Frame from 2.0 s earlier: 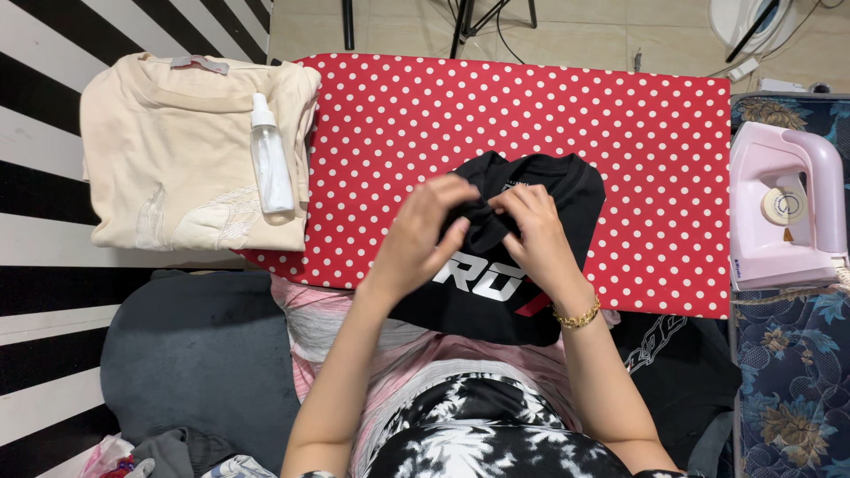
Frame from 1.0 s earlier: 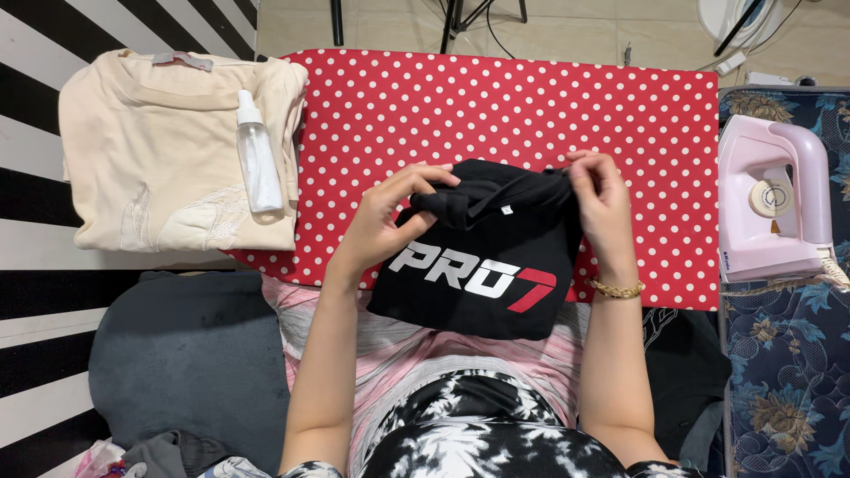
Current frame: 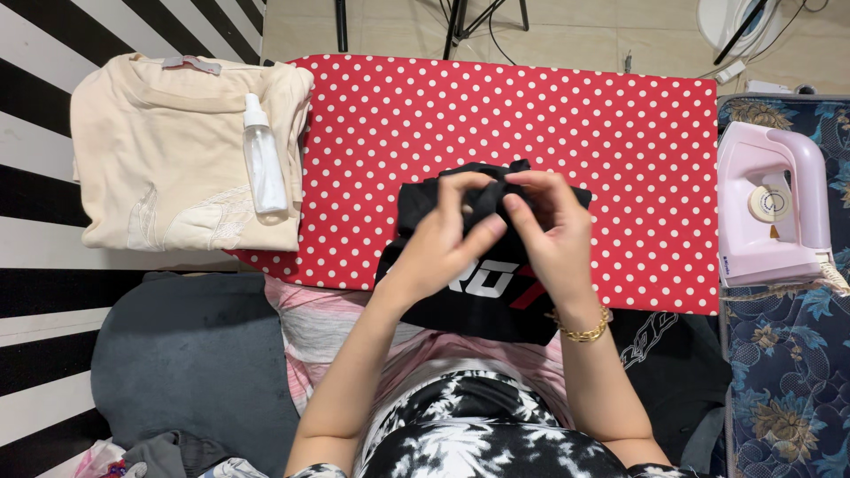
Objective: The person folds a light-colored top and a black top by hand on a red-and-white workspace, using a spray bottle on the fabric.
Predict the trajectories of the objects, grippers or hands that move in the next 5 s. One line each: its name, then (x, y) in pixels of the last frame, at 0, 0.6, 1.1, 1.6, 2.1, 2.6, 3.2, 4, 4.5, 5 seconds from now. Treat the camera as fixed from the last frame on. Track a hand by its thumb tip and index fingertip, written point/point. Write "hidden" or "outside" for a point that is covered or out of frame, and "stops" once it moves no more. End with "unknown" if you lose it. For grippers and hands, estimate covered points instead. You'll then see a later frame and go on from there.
black T-shirt with PRO7 logo: (489, 259) (481, 253) (477, 255) (502, 250) (495, 250) (490, 254) (505, 236) (475, 227) (486, 217) (490, 131)
left hand: (499, 222)/(480, 181) (452, 229)/(456, 187) (438, 220)/(439, 187) (439, 212)/(426, 192) (482, 229)/(471, 206) (485, 239)/(472, 202) (415, 183)/(404, 182) (422, 175)/(388, 144) (365, 142)/(351, 134) (385, 59)/(395, 40)
right hand: (510, 199)/(513, 181) (483, 215)/(493, 166) (479, 197)/(488, 193) (638, 167)/(639, 179) (478, 249)/(507, 163) (519, 216)/(530, 204) (617, 172)/(630, 173) (560, 197)/(589, 165) (624, 174)/(632, 177) (619, 73)/(624, 55)

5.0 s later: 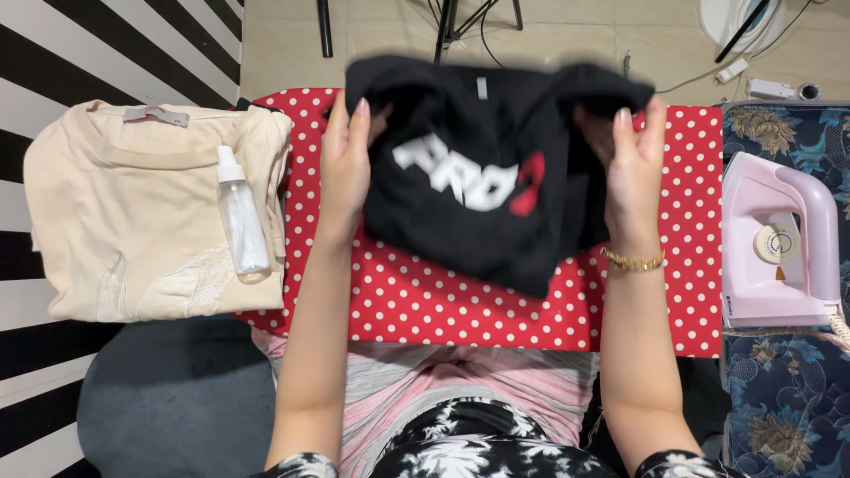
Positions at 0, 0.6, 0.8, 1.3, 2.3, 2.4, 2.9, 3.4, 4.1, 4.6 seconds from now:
black T-shirt with PRO7 logo: (481, 173) (472, 162) (466, 162) (483, 155) (470, 181) (473, 175) (473, 164) (470, 168) (477, 202) (462, 231)
left hand: (363, 106)/(374, 80) (383, 223)/(359, 188) (379, 209)/(363, 181) (378, 161)/(365, 163) (433, 219)/(407, 172) (433, 189)/(408, 141) (420, 205)/(390, 163) (403, 255)/(392, 235) (379, 242)/(370, 235) (429, 302)/(408, 258)
right hand: (620, 112)/(627, 89) (533, 253)/(545, 239) (520, 254)/(534, 238) (611, 209)/(614, 203) (499, 217)/(538, 167) (498, 188)/(538, 137) (525, 211)/(564, 180) (536, 257)/(565, 252) (612, 239)/(617, 237) (511, 290)/(535, 250)

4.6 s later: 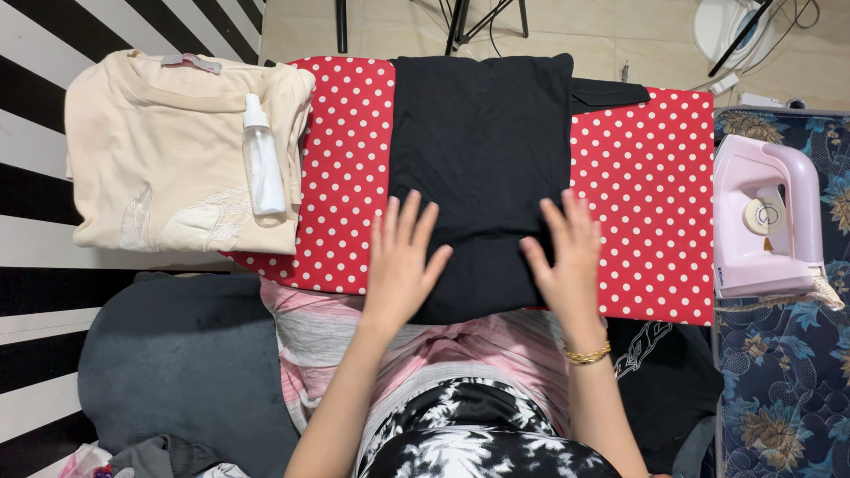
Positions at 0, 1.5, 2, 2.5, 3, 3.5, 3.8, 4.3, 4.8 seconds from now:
black T-shirt with PRO7 logo: (481, 183) (469, 148) (472, 141) (476, 134) (466, 143) (468, 143) (469, 145) (506, 158) (501, 158)
left hand: (447, 249)/(429, 206) (488, 195)/(500, 184) (476, 170)/(483, 170) (477, 161)/(496, 157) (425, 151)/(445, 143) (445, 155)/(462, 158) (449, 166)/(467, 169) (479, 191)/(472, 159) (421, 196)/(387, 166)
right hand: (524, 241)/(547, 203) (504, 194)/(520, 181) (534, 192)/(534, 216) (510, 173)/(502, 170) (504, 219)/(508, 212) (482, 165)/(471, 163) (513, 155)/(511, 162) (638, 159)/(641, 161) (609, 179)/(624, 168)

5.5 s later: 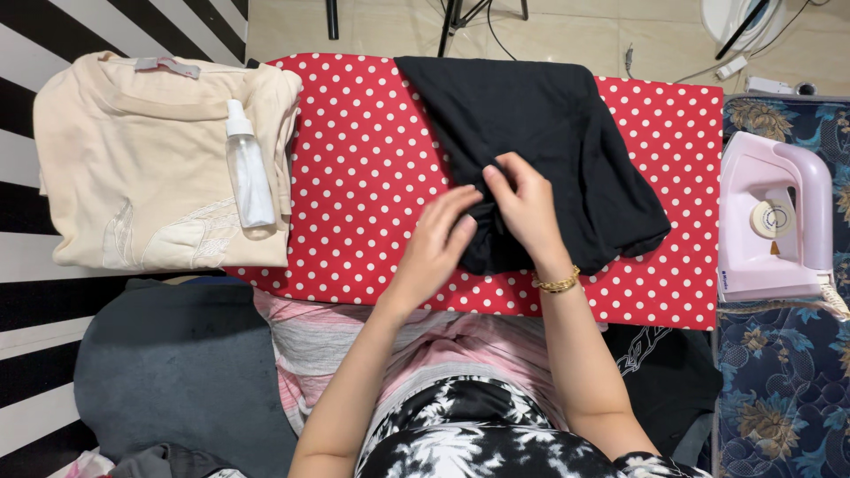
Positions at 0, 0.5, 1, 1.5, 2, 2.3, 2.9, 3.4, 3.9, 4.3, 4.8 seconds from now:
black T-shirt with PRO7 logo: (538, 159) (546, 156) (523, 158) (486, 165) (491, 164) (494, 150) (497, 144) (509, 161) (517, 180) (497, 179) (498, 187)
left hand: (473, 221)/(477, 194) (485, 161)/(509, 169) (432, 164)/(412, 173) (376, 181)/(367, 175) (432, 127)/(385, 122) (396, 90)/(384, 77) (392, 133)/(343, 101) (346, 165)/(346, 158) (377, 208)/(353, 178) (567, 207)/(565, 155) (598, 164)/(596, 113)
right hand: (488, 167)/(494, 168) (518, 166)/(512, 168) (519, 165)/(514, 165) (572, 142)/(598, 120) (562, 119)/(589, 120) (609, 94)/(613, 85) (633, 148)/(622, 167) (681, 181)/(676, 183) (660, 235)/(680, 242) (643, 240)/(666, 248) (647, 180)/(667, 188)

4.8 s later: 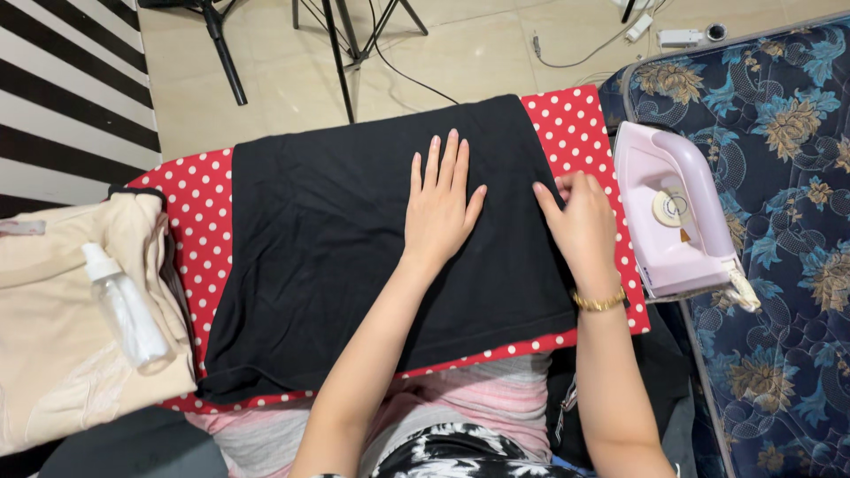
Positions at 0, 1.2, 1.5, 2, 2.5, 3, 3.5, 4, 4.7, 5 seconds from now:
black T-shirt with PRO7 logo: (392, 242) (394, 237) (402, 236) (399, 236) (395, 240) (395, 240) (398, 245) (420, 241) (401, 231) (394, 234)
left hand: (483, 191)/(461, 143) (480, 190)/(462, 142) (483, 195)/(465, 148) (496, 255)/(479, 203) (417, 284)/(394, 248) (257, 239)/(234, 223) (268, 243)/(256, 222) (282, 157)/(290, 179) (216, 168)/(191, 149) (236, 225)/(196, 206)
right hand: (538, 190)/(562, 190) (547, 149)/(578, 134) (560, 216)/(587, 230) (568, 234)/(583, 223) (433, 242)/(438, 231) (292, 230)/(293, 215) (257, 189)/(282, 194) (288, 167)/(299, 182) (282, 166)/(288, 182) (280, 167)/(287, 182)

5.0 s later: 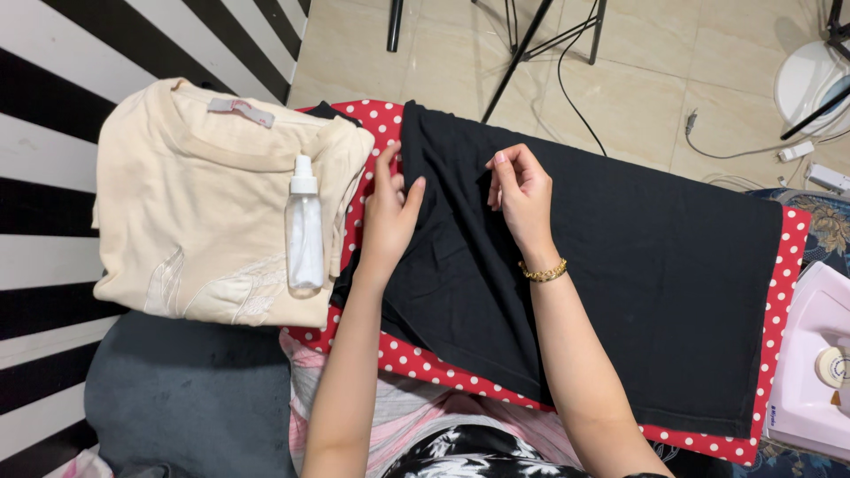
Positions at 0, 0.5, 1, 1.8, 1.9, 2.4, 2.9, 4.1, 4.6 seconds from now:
black T-shirt with PRO7 logo: (571, 272) (571, 280) (547, 279) (548, 276) (548, 276) (562, 276) (575, 276) (553, 266) (553, 266)
left hand: (420, 180)/(393, 143) (366, 256)/(361, 211) (330, 306)/(334, 260) (383, 334)/(368, 323) (401, 317)/(388, 303) (419, 139)/(406, 107) (404, 114)/(385, 82) (432, 252)/(402, 205) (396, 336)/(375, 291)
right hand: (500, 153)/(492, 168) (493, 155)/(489, 170) (447, 289)/(451, 252) (437, 313)/(451, 262) (449, 290)/(460, 251) (503, 191)/(530, 149) (500, 194)/(524, 148) (530, 189)/(567, 144) (458, 278)/(486, 228)

